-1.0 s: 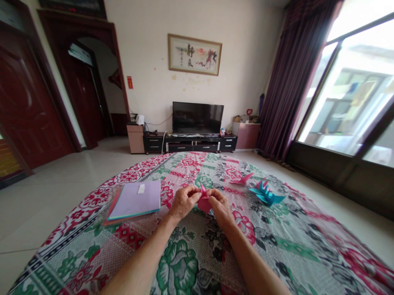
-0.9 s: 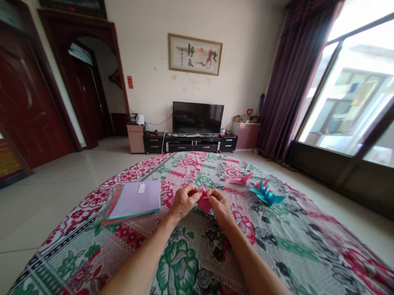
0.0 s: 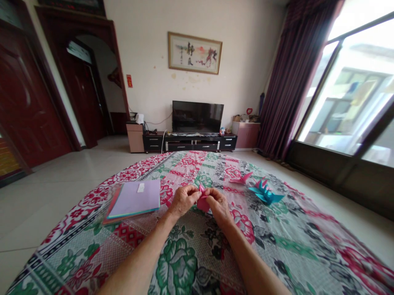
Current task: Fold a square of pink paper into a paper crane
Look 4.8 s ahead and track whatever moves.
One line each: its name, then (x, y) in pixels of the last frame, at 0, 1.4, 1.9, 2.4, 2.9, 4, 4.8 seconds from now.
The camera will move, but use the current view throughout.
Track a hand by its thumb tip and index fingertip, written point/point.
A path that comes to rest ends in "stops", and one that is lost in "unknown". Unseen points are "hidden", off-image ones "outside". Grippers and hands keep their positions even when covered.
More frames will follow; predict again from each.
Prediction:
right hand: (206, 198)/(206, 195) (200, 195)/(203, 196) (199, 196)/(201, 197) (201, 194)/(204, 189) (201, 194)/(199, 195) (200, 196)/(197, 204) (205, 194)/(202, 197)

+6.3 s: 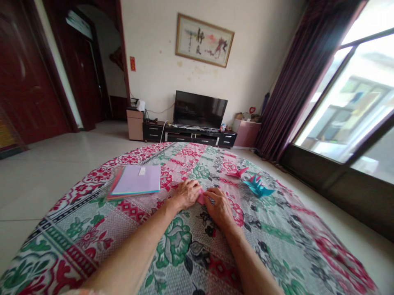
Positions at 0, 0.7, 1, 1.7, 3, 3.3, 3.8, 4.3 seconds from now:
partly folded pink paper: (201, 197) (200, 197) (198, 195) (198, 191) (200, 195) (202, 194) (205, 188) (203, 180)
left hand: (200, 192)/(202, 190) (200, 185)/(199, 187) (199, 182)/(199, 182) (196, 190)/(199, 187) (197, 188)/(201, 190) (200, 187)/(201, 181) (205, 192)/(204, 181) (201, 186)/(203, 175)
right hand: (207, 197)/(202, 194) (205, 199)/(202, 199) (204, 199)/(200, 200) (202, 199)/(193, 195) (206, 196)/(204, 192) (208, 191)/(207, 185) (211, 185)/(211, 181) (206, 190)/(205, 184)

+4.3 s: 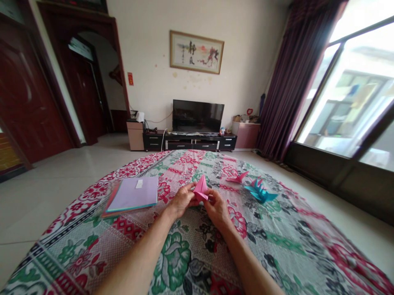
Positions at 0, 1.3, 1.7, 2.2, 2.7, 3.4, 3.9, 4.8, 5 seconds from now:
partly folded pink paper: (201, 189) (201, 200) (201, 202) (207, 196) (203, 184) (202, 201) (202, 201) (198, 205) (195, 201)
left hand: (199, 195)/(201, 183) (204, 196)/(207, 185) (205, 198)/(208, 185) (204, 190)/(204, 190) (204, 190)/(205, 188) (202, 189)/(203, 195) (200, 188)/(203, 196) (199, 189)/(197, 195) (197, 186)/(195, 193)
right hand: (204, 199)/(203, 193) (204, 195)/(200, 190) (204, 194)/(199, 192) (210, 191)/(208, 189) (206, 194)/(204, 188) (206, 190)/(207, 191) (206, 194)/(206, 189) (203, 197)/(201, 196) (203, 198)/(200, 196)

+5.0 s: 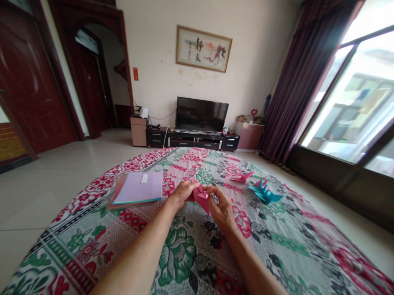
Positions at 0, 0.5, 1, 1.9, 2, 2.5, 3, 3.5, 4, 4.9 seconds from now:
partly folded pink paper: (201, 197) (207, 194) (209, 191) (211, 191) (211, 191) (209, 192) (207, 194) (207, 203) (208, 207) (208, 201)
left hand: (203, 183)/(200, 189) (207, 182)/(199, 190) (209, 183)/(208, 188) (209, 190)/(208, 189) (208, 189)/(207, 189) (209, 189)/(207, 191) (208, 190)/(204, 193) (206, 197)/(209, 197) (208, 200)/(210, 201) (205, 202)/(209, 199)
right hand: (209, 195)/(207, 193) (210, 192)/(214, 181) (210, 191)/(210, 185) (215, 189)/(211, 186) (215, 189)/(211, 187) (211, 190)/(206, 191) (213, 192)/(211, 198) (215, 203)/(221, 213) (213, 203)/(208, 201) (216, 204)/(208, 200)

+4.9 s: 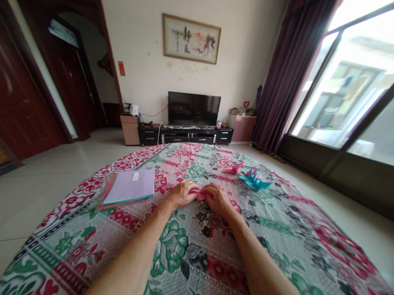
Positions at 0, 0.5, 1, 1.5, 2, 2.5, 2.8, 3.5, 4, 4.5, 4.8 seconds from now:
left hand: (197, 194)/(201, 191) (197, 196)/(203, 193) (197, 196)/(201, 197) (199, 196)/(201, 198) (200, 197)/(201, 197) (197, 194)/(197, 197) (196, 194)/(196, 198) stops

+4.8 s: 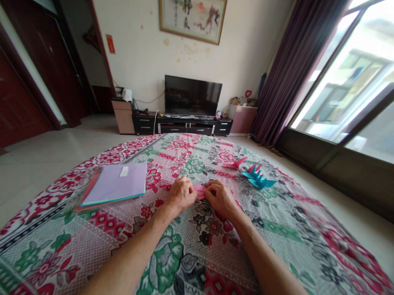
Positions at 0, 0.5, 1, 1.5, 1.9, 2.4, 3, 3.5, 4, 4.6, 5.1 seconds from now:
left hand: (191, 189)/(191, 195) (191, 189)/(191, 194) (193, 189)/(190, 197) (189, 192)/(188, 197) (189, 191)/(190, 193) (189, 192)/(197, 194) (189, 193)/(198, 197) (188, 193)/(196, 197) (187, 193)/(197, 197) (194, 186)/(196, 183) (192, 186)/(195, 186)
right hand: (207, 191)/(205, 196) (206, 192)/(206, 197) (206, 194)/(197, 194) (206, 194)/(198, 194) (206, 194)/(199, 194) (204, 193)/(198, 194) (205, 192)/(201, 192) (209, 193)/(203, 195) (211, 188)/(205, 186) (204, 189)/(202, 187) (201, 186)/(199, 186)

